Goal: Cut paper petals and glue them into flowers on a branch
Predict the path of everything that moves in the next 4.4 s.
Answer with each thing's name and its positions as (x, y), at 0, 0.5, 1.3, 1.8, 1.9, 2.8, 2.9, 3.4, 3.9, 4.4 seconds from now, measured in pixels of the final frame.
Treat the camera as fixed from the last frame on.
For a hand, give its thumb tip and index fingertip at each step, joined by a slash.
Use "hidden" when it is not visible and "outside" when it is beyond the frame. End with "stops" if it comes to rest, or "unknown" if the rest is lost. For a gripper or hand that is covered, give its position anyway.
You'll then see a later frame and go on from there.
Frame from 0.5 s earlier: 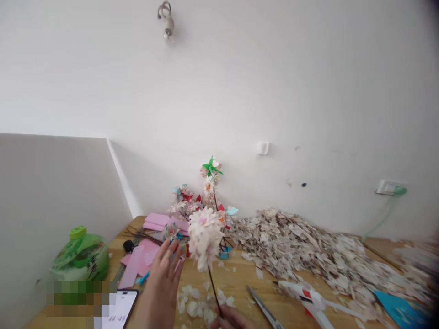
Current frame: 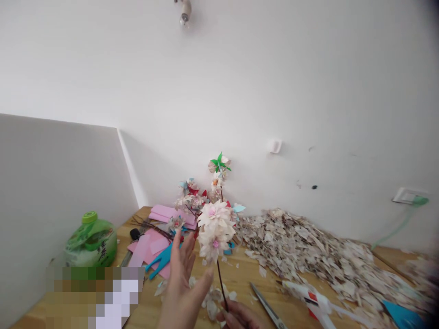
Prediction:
branch with white and pink paper flowers: hidden (201, 235) (221, 231) (217, 233) (227, 244) (229, 247) (231, 248) (240, 252) (230, 251) (219, 253)
left hand: (208, 261)/(181, 231) (172, 233)/(179, 225) (173, 233)/(190, 227) (238, 279)/(241, 290) (246, 291)/(251, 311) (209, 253)/(213, 254) (210, 253)/(218, 259) (213, 254)/(224, 259) (217, 264)/(224, 265) (220, 270)/(224, 254)

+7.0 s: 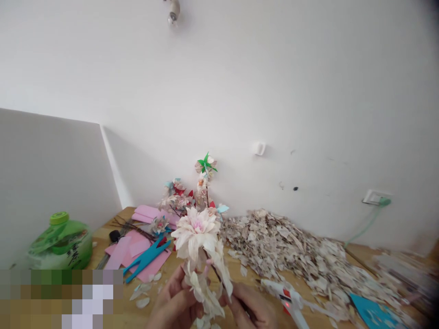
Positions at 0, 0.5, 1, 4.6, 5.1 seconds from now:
branch with white and pink paper flowers: (202, 249) (202, 249) (200, 247) (209, 240) (200, 245)
left hand: (201, 285)/(202, 264) (203, 282)/(201, 266) (204, 281)/(199, 271) (191, 271)/(180, 245) (200, 271)/(175, 243)

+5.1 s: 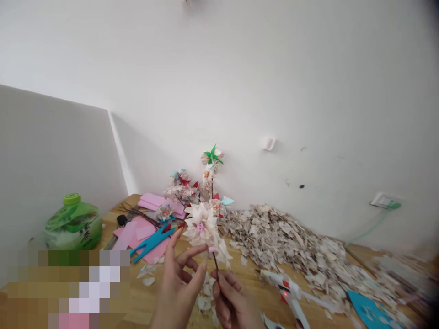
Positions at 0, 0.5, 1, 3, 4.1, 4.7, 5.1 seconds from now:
branch with white and pink paper flowers: (206, 233) (205, 234) (206, 233) (215, 244) (216, 242) (215, 244) (225, 238)
left hand: (207, 256)/(182, 229) (205, 259)/(183, 236) (204, 260)/(183, 238) (206, 282)/(189, 240) (218, 292)/(196, 242) (204, 292)/(187, 252) (194, 274)/(189, 266)

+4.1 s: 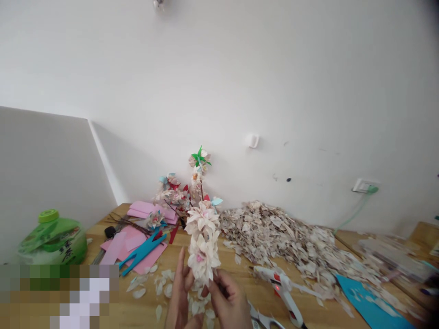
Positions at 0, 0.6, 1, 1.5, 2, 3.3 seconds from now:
branch with white and pink paper flowers: (204, 245) (204, 247) (214, 240) (209, 238) (196, 236) hidden
left hand: (204, 297)/(184, 247) (192, 298)/(177, 259) (182, 281)/(179, 273) (213, 268)/(209, 262) (203, 268)/(204, 264) unknown
right hand: (207, 277)/(203, 287) (206, 273)/(205, 282) (210, 264)/(215, 269) (213, 267)/(223, 261) (208, 302)/(222, 268) (279, 306)/(284, 289)

